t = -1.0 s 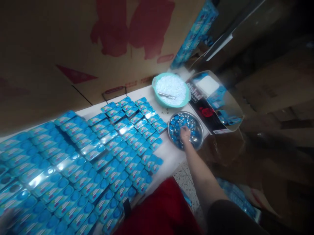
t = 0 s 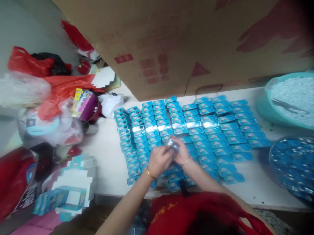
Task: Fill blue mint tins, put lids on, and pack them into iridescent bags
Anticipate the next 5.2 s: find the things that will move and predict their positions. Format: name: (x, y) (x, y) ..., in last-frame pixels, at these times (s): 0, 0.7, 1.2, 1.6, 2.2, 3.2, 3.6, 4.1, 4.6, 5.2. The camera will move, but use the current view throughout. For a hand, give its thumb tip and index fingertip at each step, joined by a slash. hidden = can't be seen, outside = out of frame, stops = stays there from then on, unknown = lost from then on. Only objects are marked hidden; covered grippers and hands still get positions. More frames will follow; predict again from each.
handful of small blue and silver round tins: (173, 146) (155, 139) (153, 137) (153, 136) (152, 134) (145, 219) (149, 209) (146, 152) (150, 132) (152, 129)
left hand: (172, 155)/(174, 153) (139, 128)/(139, 129) (143, 129)/(138, 131) (145, 127)/(141, 130) (146, 128)/(144, 128) unknown
right hand: (171, 140)/(171, 138) (152, 134)/(153, 133) (150, 131)/(148, 130) (150, 130)/(146, 128) (149, 129)/(145, 126) (134, 216)/(135, 210) (137, 207)/(137, 193) (141, 147)/(140, 145) (146, 126)/(146, 127) (148, 124)/(148, 123)

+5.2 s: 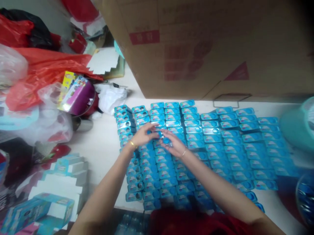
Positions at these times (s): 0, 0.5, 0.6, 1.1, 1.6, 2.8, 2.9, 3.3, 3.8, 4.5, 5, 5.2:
handful of small blue and silver round tins: (166, 140) (162, 143) (163, 142) (161, 141) (162, 135) (163, 138) (161, 138) (157, 134) (151, 138) (145, 133) (145, 136) (144, 133)
left hand: (157, 131)/(158, 126) (147, 126)/(143, 127) (149, 127)/(142, 127) (156, 135)/(156, 134) (145, 115)/(139, 115) unknown
right hand: (162, 134)/(161, 131) (159, 135)/(158, 135) (159, 134)/(159, 135) (158, 132)/(160, 133) (163, 128)/(159, 130) (157, 131)/(154, 128) (155, 132)/(153, 129) (152, 133)/(156, 131) (146, 138)/(146, 137) (141, 137)/(141, 127) (139, 138)/(141, 128) (139, 137)/(140, 123)

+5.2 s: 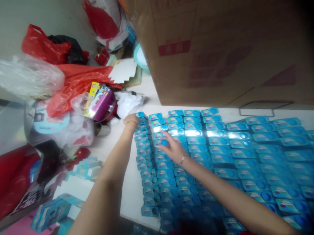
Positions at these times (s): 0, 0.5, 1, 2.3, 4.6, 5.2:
handful of small blue and silver round tins: (164, 142) (168, 144) (169, 147) (169, 160) hidden hidden
left hand: (142, 121)/(137, 122) (147, 131)/(145, 131) (143, 128)/(137, 127) (167, 156)/(167, 152) unknown
right hand: (159, 146)/(160, 131) (165, 140)/(164, 139) (169, 139)/(166, 142) (165, 147)/(164, 141) outside outside

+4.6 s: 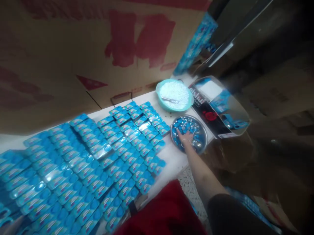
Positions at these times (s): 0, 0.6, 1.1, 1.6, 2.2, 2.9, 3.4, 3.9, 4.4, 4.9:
handful of small blue and silver round tins: hidden (189, 137) (129, 196) (63, 231) outside outside outside outside outside outside
right hand: (178, 131)/(188, 132) (190, 128)/(192, 133) (116, 192)/(120, 188) (53, 234)/(57, 227) outside outside (38, 231)/outside outside outside outside

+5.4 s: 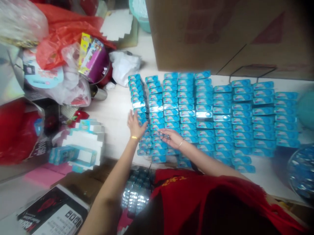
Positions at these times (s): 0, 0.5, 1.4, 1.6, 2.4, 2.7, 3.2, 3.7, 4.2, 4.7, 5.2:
handful of small blue and silver round tins: (166, 136) (163, 139) (161, 146) (164, 146) (165, 152) (164, 156) (161, 151) (164, 151) (163, 153) hidden hidden
left hand: (147, 122)/(140, 112) (145, 128)/(144, 129) (151, 139)/(151, 139) (144, 133)/(145, 132) (162, 149)/(161, 147) (148, 139)/(146, 140) (152, 139)/(148, 142) (149, 145)/(148, 146) (152, 146)/(148, 146) (159, 164)/(160, 165) (148, 156)/(149, 156)
right hand: (161, 132)/(160, 130) (160, 132)/(156, 135) (160, 138)/(158, 140) (161, 137)/(158, 142) (160, 142)/(160, 152) (160, 151)/(157, 150) (157, 157)/(157, 143) (158, 153)/(161, 147) (159, 155)/(159, 143) (154, 159)/(154, 147) (177, 173)/(174, 164)

